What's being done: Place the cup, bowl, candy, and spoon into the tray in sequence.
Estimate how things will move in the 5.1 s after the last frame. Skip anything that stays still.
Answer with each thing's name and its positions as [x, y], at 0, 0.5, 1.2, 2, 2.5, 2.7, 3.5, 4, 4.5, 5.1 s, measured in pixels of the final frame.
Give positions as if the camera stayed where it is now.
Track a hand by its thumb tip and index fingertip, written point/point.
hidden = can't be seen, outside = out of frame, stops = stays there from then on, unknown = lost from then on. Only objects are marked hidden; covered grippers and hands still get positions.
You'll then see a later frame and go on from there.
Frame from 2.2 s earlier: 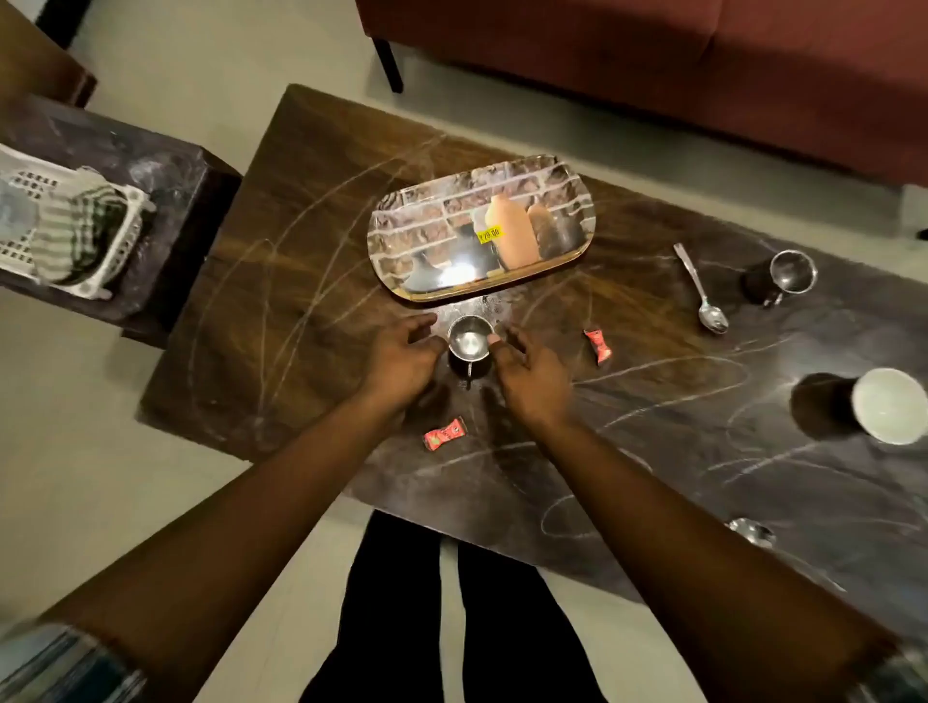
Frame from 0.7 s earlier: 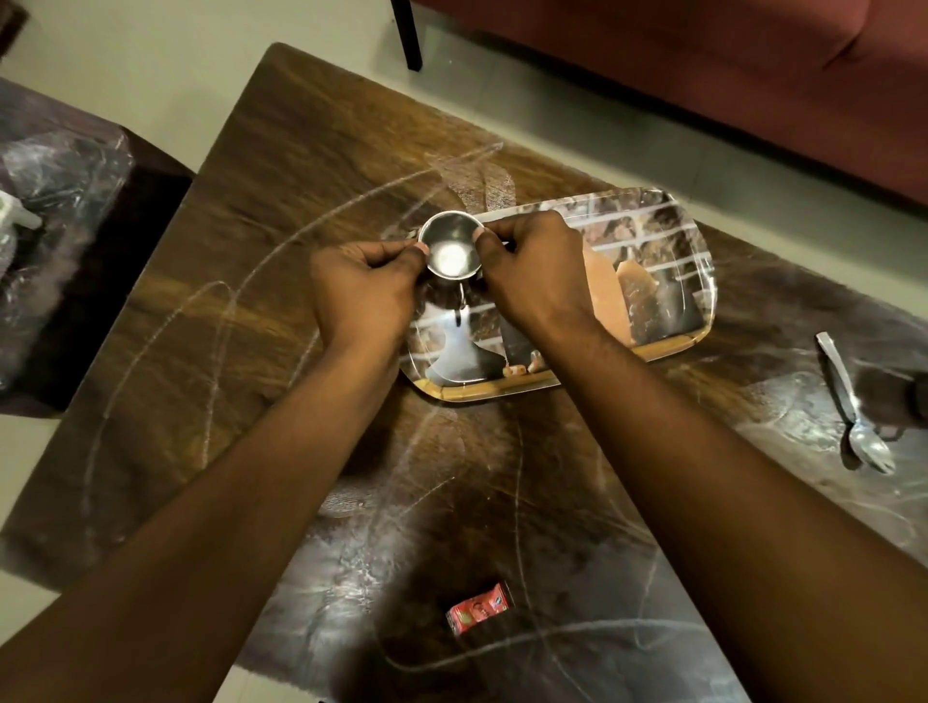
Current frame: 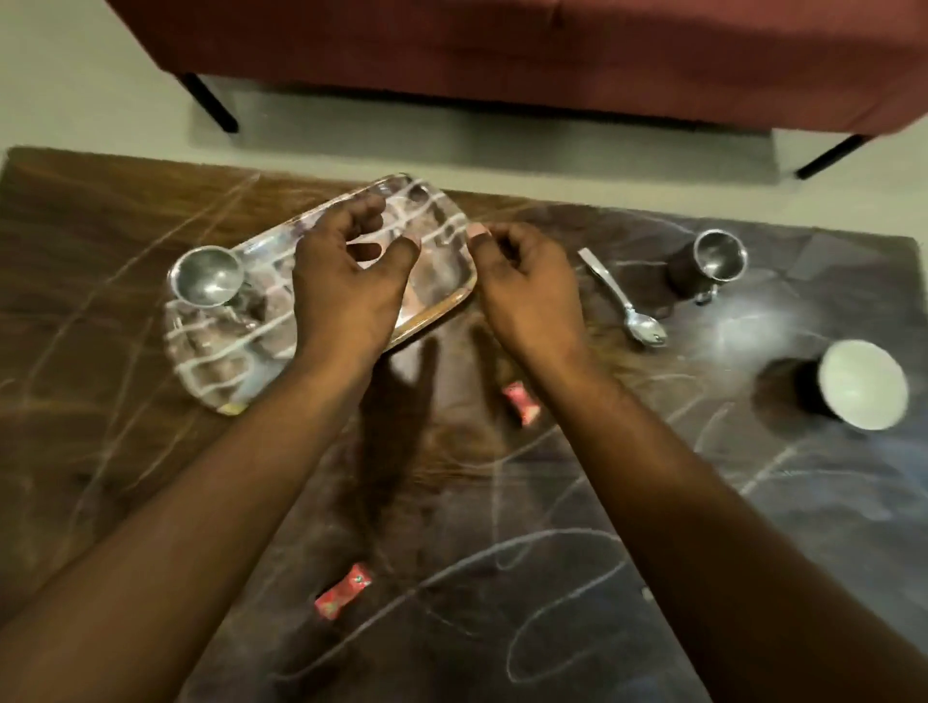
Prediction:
small steel cup: [715, 259] [715, 259] [646, 230] [266, 249] stops
white bowl: [861, 386] [861, 386] [861, 386] [861, 386] [861, 386] [861, 386] [861, 386] [861, 386] [852, 382] [783, 334]
left hand: [417, 234]/[391, 202] [660, 254]/[645, 231] [633, 234]/[616, 218] [265, 276]/[250, 274] [277, 275]/[272, 271] [277, 273]/[275, 267] [435, 413]/[440, 400] [687, 453]/[689, 442] [828, 390]/[782, 353] [720, 336]/[716, 309]
right hand: [475, 227]/[467, 242] [759, 263]/[756, 256] [692, 228]/[664, 220] [290, 226]/[303, 259] [297, 227]/[303, 261] [294, 226]/[296, 259] [522, 334]/[513, 346] [838, 435]/[833, 442] [883, 400]/[887, 390] [816, 346]/[802, 323]

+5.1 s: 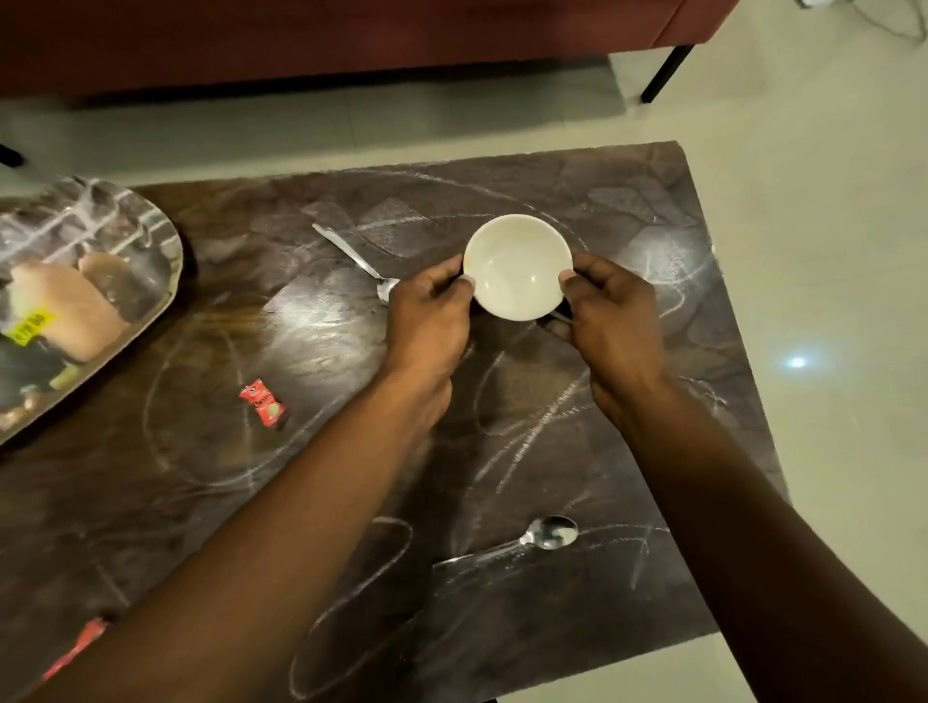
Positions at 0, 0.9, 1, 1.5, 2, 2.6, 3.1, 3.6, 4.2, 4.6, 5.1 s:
white bowl: [518, 268] outside outside outside outside stops
red wrapped candy: [262, 403] hidden hidden hidden hidden [262, 393] [155, 326] [38, 245] [35, 247] [44, 251] [44, 251]
left hand: [453, 283]/[455, 255] outside outside outside [73, 484]/[69, 465] [262, 409]/[251, 391] [152, 357]/[134, 328] [56, 279]/[52, 250] [65, 282]/[70, 265] [54, 360]/[18, 318] [35, 640]/[42, 618]
right hand: [554, 275]/[543, 252] outside [4, 371]/outside outside/[1, 367] [209, 383]/[216, 365] [272, 405]/[273, 397] [165, 340]/[169, 321] [58, 249]/[52, 243] [50, 246]/[49, 246] [71, 283]/[80, 293] [57, 629]/[70, 618]

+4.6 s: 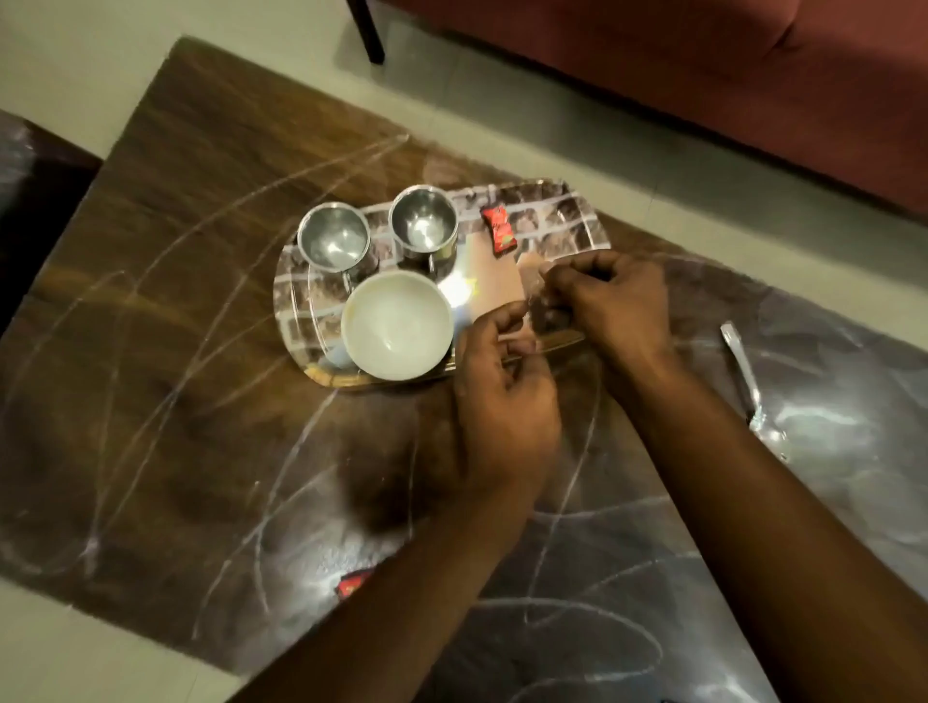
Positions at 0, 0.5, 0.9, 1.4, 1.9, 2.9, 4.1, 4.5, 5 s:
red wrapped candy: [354, 583] [354, 583] [373, 580] [476, 400] [546, 204] stops
steel spoon: [755, 397] [755, 397] [755, 397] [755, 397] hidden hidden [759, 379] [679, 306] [539, 268]
left hand: [524, 352]/[531, 308] [362, 547]/[366, 528] [361, 581]/[369, 563] [467, 407]/[462, 375] [559, 270]/[574, 245] [617, 283]/[627, 263] [719, 327]/[718, 304] [635, 299]/[642, 300] [516, 278]/[517, 274]
right hand: [549, 279]/[546, 289] [399, 563]/[400, 553] [382, 586]/[390, 572] [487, 411]/[498, 389] [556, 217]/[557, 205] [641, 259]/[637, 250] [790, 438]/[796, 435] [737, 348]/[738, 341] [613, 259]/[620, 260]

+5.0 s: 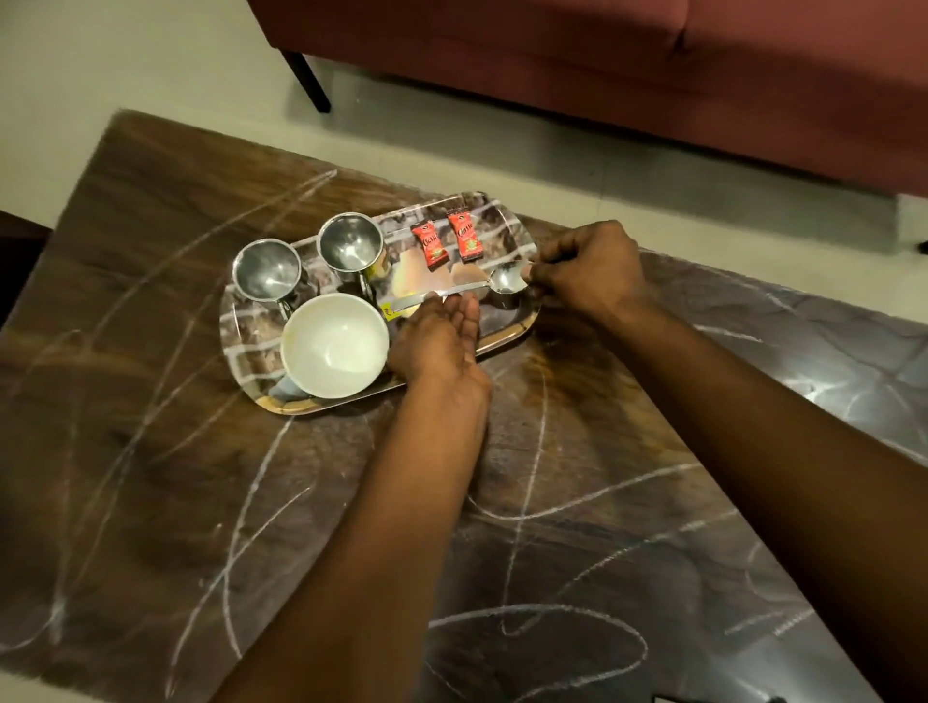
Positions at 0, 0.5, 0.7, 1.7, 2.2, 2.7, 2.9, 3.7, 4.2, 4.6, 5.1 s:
steel spoon: outside outside outside outside outside [729, 680] [684, 594] [520, 313] [492, 312] [492, 314] [220, 312]
left hand: [445, 301]/[448, 297] [450, 297]/[452, 298] [449, 297]/[452, 301] [649, 507]/[609, 458] outside/[702, 693] [683, 681]/[680, 656] [641, 612]/[644, 583] [475, 326]/[463, 336] [459, 316]/[445, 319] [456, 318]/[441, 313] [268, 248]/[274, 255]
right hand: [533, 271]/[536, 271] [515, 263]/[520, 256] [515, 265]/[521, 257] [763, 521]/[758, 518] outside [793, 698]/[798, 699] [748, 608]/[752, 608] [558, 304]/[562, 303] [532, 290]/[531, 289] [525, 295]/[529, 293] [541, 261]/[544, 256]

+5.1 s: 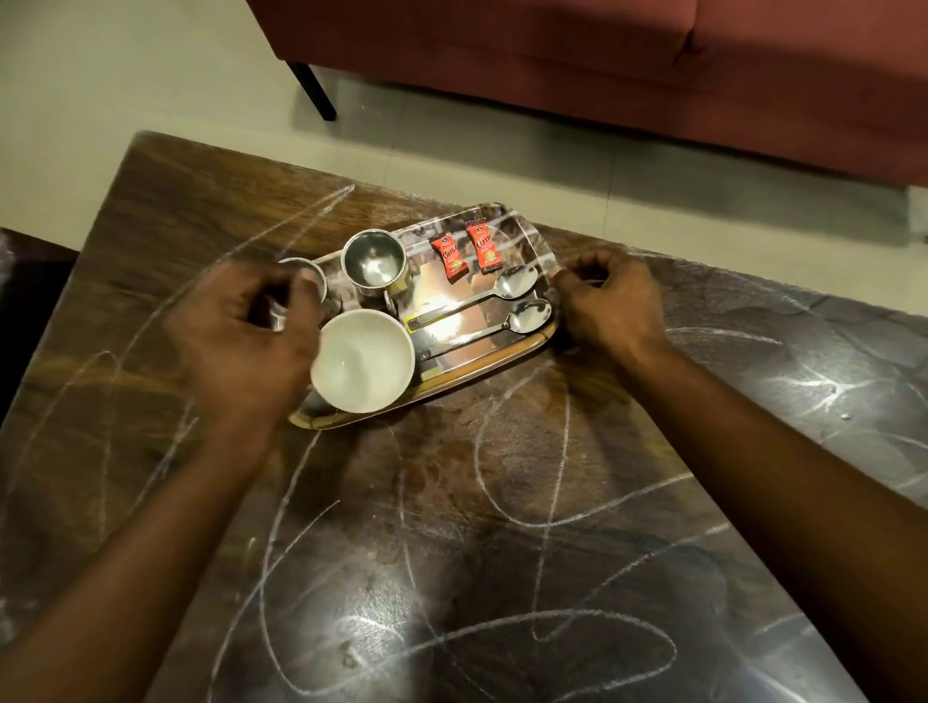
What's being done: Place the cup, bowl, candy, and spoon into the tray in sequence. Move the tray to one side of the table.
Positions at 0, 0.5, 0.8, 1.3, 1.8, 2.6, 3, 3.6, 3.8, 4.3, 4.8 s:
printed serving tray: [415, 316] [406, 317] [410, 322] [375, 265] hidden outside [124, 397] [145, 385] [150, 383] [133, 386] [138, 385]
left hand: [302, 271]/[307, 277] [267, 367]/[267, 345] [261, 361]/[256, 327] outside unknown
right hand: [562, 271]/[564, 266] [540, 272]/[532, 254] [562, 296]/[553, 278] outside unknown

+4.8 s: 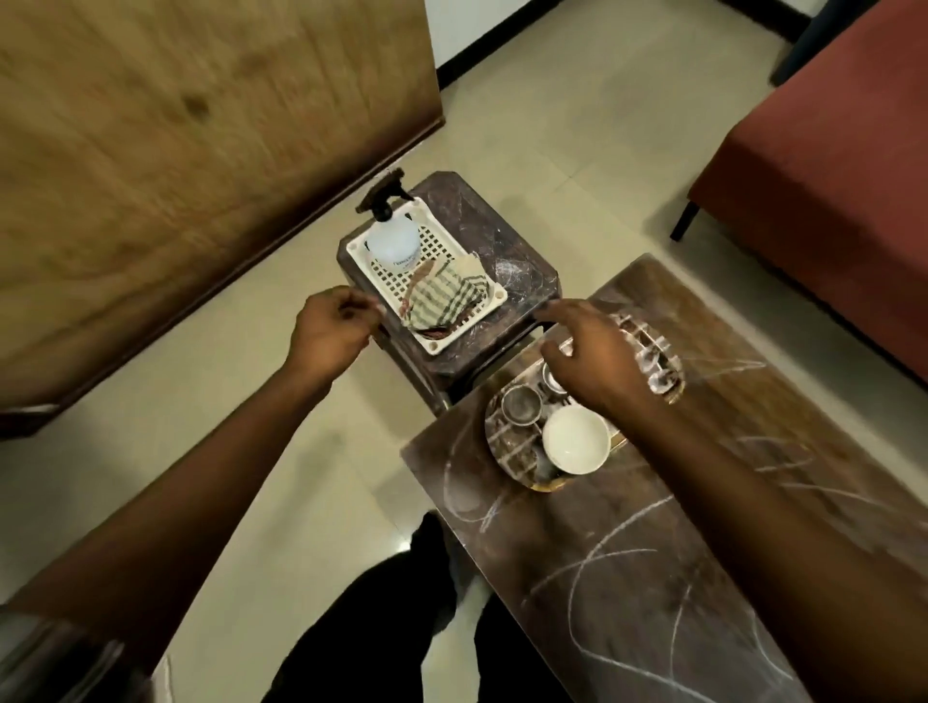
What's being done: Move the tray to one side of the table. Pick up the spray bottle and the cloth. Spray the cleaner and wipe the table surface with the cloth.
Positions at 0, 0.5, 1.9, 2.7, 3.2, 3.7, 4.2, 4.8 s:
white spray bottle with black trigger: [392, 236] [392, 236] [811, 417] outside outside outside outside outside
green checked cloth: [445, 296] [441, 291] outside outside outside outside outside outside
left hand: [380, 311]/[381, 310] [388, 251]/[353, 229] outside outside outside outside outside outside
right hand: [548, 344]/[539, 315] [460, 321]/[437, 283] outside outside outside outside outside outside

